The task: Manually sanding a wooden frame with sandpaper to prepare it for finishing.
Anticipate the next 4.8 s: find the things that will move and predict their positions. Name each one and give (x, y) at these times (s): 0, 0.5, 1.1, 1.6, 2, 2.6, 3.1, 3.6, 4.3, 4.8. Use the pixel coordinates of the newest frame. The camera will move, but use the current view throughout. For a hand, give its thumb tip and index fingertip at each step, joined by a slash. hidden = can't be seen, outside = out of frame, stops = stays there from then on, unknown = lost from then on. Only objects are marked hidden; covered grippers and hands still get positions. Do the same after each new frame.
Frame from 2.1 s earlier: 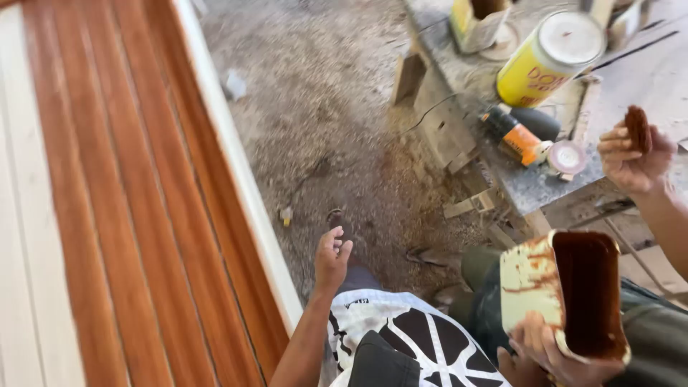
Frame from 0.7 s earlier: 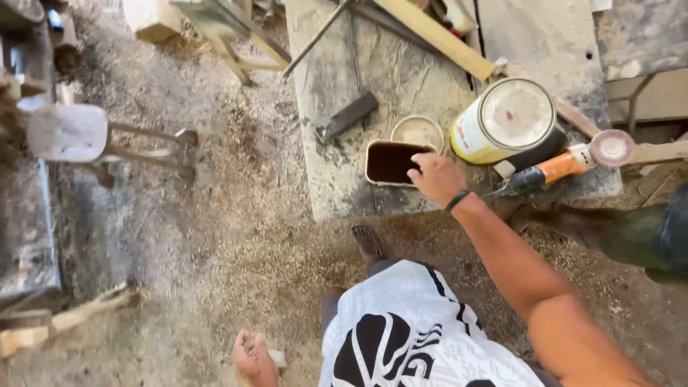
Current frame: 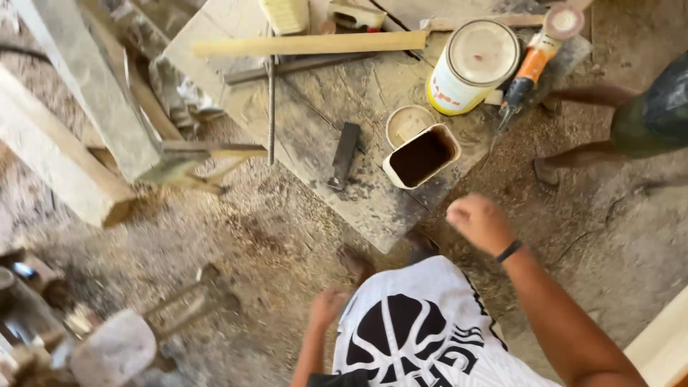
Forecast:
left hand: (346, 296)/(345, 290) (369, 301)/(374, 302) (392, 332)/(390, 324) (391, 317)/(390, 314) (381, 305)/(373, 303) (344, 316)/(345, 310) (340, 275)/(332, 269) (343, 303)/(334, 296) (333, 285)/(327, 279) (349, 251)/(342, 246)
right hand: (452, 217)/(453, 214) (394, 312)/(392, 309) (431, 325)/(427, 324) (419, 319)/(417, 321) (388, 323)/(389, 321) (444, 253)/(437, 250) (417, 162)/(417, 162) (405, 161)/(402, 155) (415, 160)/(415, 160) (424, 151)/(432, 150)

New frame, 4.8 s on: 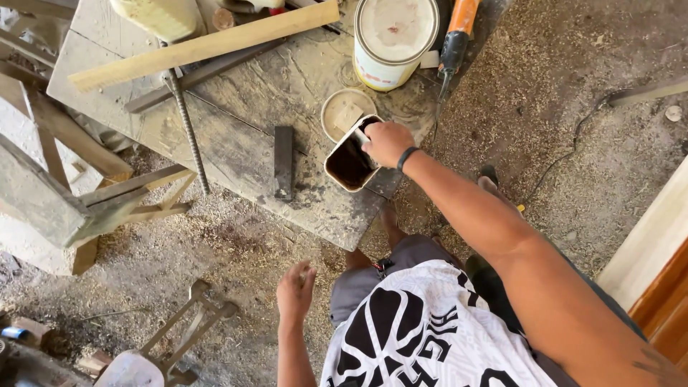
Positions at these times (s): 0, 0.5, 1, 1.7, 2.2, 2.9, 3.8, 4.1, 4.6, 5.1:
dark metal scraper blade: (362, 138) (357, 155) (355, 150) (353, 161) (316, 191) (275, 248) (321, 223) stops
grey metal scraper blade: hidden hidden hidden hidden (324, 181) (292, 230) (329, 237) (330, 231) (331, 232) (325, 223)
left hand: (314, 268)/(307, 262) (344, 186)/(335, 175) (355, 175)/(352, 177) (345, 165)/(343, 167) (307, 187)/(298, 181) (249, 239)/(258, 236) (318, 220)/(311, 220) (326, 227)/(312, 219) stops
right hand: (366, 147)/(375, 144) (366, 140)/(377, 143) (368, 139)/(375, 144) (376, 140)/(380, 123) (334, 218)/(314, 175) (296, 254)/(289, 221) (340, 249)/(328, 237) (340, 243)/(327, 231) (341, 243)/(328, 228) (331, 234)/(321, 219)

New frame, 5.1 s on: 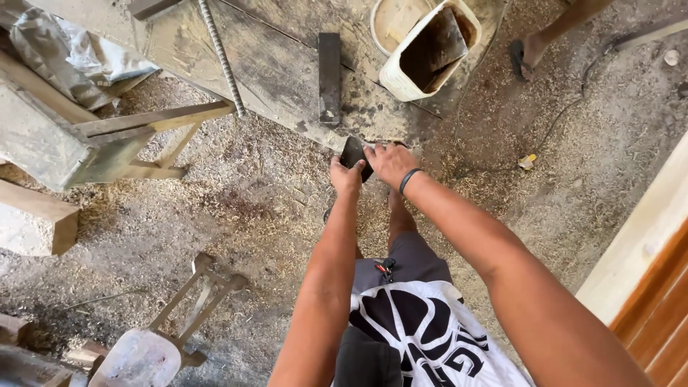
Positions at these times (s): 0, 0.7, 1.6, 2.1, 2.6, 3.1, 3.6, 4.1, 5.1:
dark metal scraper blade: (356, 157) (96, 269) (51, 170) (62, 162) (57, 161) (59, 165) (55, 163) (1, 176) (20, 164)
grey metal scraper blade: (371, 148) (398, 115) (45, 167) (33, 161) (17, 156) (23, 151) (5, 147) outside (8, 156)
left hand: (364, 159)/(347, 154) (101, 272)/(90, 275) (49, 175)/(37, 177) (70, 165)/(53, 170) (68, 164)/(49, 171) (66, 167)/(49, 173) (64, 169)/(47, 172) outside (35, 174)/outside
right hand: (378, 160)/(366, 144) (408, 127)/(402, 112) (65, 163)/(42, 168) (49, 164)/(34, 162) (37, 164)/(17, 155) (37, 159)/(20, 147) (20, 158)/(1, 145) outside (22, 167)/(6, 154)

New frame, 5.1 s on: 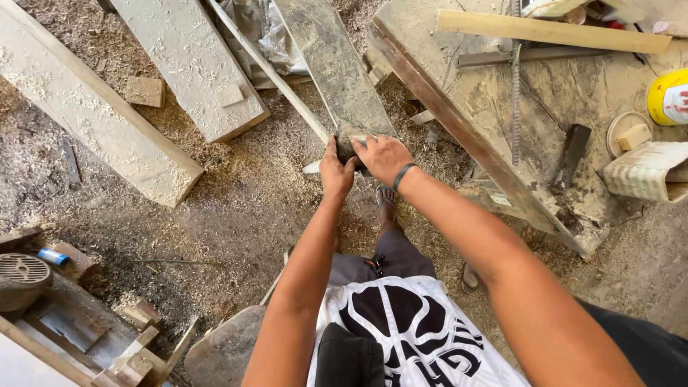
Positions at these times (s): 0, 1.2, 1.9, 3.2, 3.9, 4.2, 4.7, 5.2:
dark metal scraper blade: (348, 147) (350, 150) (341, 148) (324, 151) (280, 155) (295, 148) (309, 140) (264, 120)
grey metal scraper blade: (360, 141) (362, 147) (346, 130) (326, 122) (322, 128) (312, 160) (329, 150) (332, 160)
left hand: (356, 159)/(332, 134) (356, 156)/(334, 128) (358, 149)/(343, 146) (317, 166)/(315, 150) (279, 175)/(276, 153) (291, 175)/(289, 145) (304, 165)/(302, 135) (250, 119)/(274, 130)
right hand: (369, 154)/(356, 139) (373, 158)/(360, 143) (351, 145)/(341, 127) (331, 123)/(330, 135) (331, 117)/(335, 113) (314, 144)/(313, 133) (328, 138)/(325, 125) (337, 157)/(332, 140)

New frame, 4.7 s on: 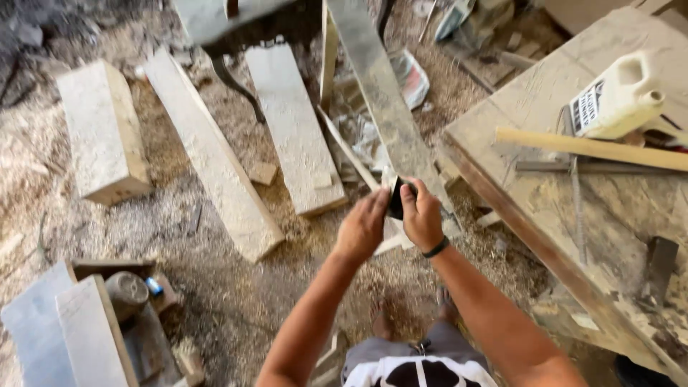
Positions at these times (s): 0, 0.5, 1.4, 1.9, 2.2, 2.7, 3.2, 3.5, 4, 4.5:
dark metal scraper blade: (385, 189) (355, 175) (403, 218) (406, 218) (405, 218) (403, 213) (401, 213) (406, 215) stops
grey metal scraper blade: (399, 198) (400, 202) (436, 222) (428, 226) (421, 216) (425, 217) (415, 205) (422, 206) (429, 215) (425, 216)
left hand: (377, 208)/(381, 184) (346, 173)/(360, 184) (402, 219)/(396, 215) (405, 220)/(400, 217) (405, 221)/(400, 219) (403, 216)/(399, 208) (404, 217)/(400, 210) (404, 220)/(398, 213) (405, 216)/(400, 208) (406, 213)/(403, 206)
right hand: (399, 187)/(398, 181) (404, 200)/(402, 188) (443, 233)/(426, 225) (433, 241)/(420, 231) (424, 230)/(416, 216) (435, 227)/(419, 219) (419, 214)/(409, 201) (429, 216)/(420, 200) (441, 226)/(424, 218) (434, 227)/(421, 216)

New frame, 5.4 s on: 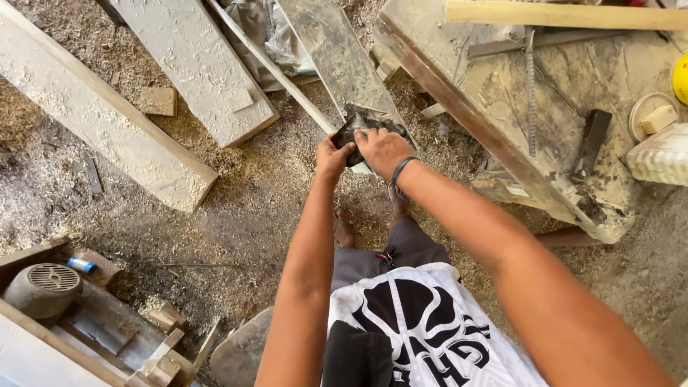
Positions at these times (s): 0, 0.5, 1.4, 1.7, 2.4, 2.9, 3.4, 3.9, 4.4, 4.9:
dark metal scraper blade: (350, 140) (353, 139) (432, 178) (473, 187) (607, 374) outside (625, 373) (644, 385) (640, 367) outside
grey metal scraper blade: (362, 133) (370, 135) (432, 139) (469, 210) (637, 377) outside outside outside outside outside
left hand: (355, 144)/(348, 132) (354, 143)/(348, 134) (417, 194)/(426, 176) (455, 221)/(471, 202) (585, 373)/(609, 375) outside (627, 363)/(621, 384) (644, 386)/outside (643, 366)/(644, 356) outside
right hand: (368, 147)/(358, 132) (383, 141)/(368, 132) (448, 145)/(434, 161) (460, 209)/(466, 222) outside/(648, 380) outside outside outside outside outside

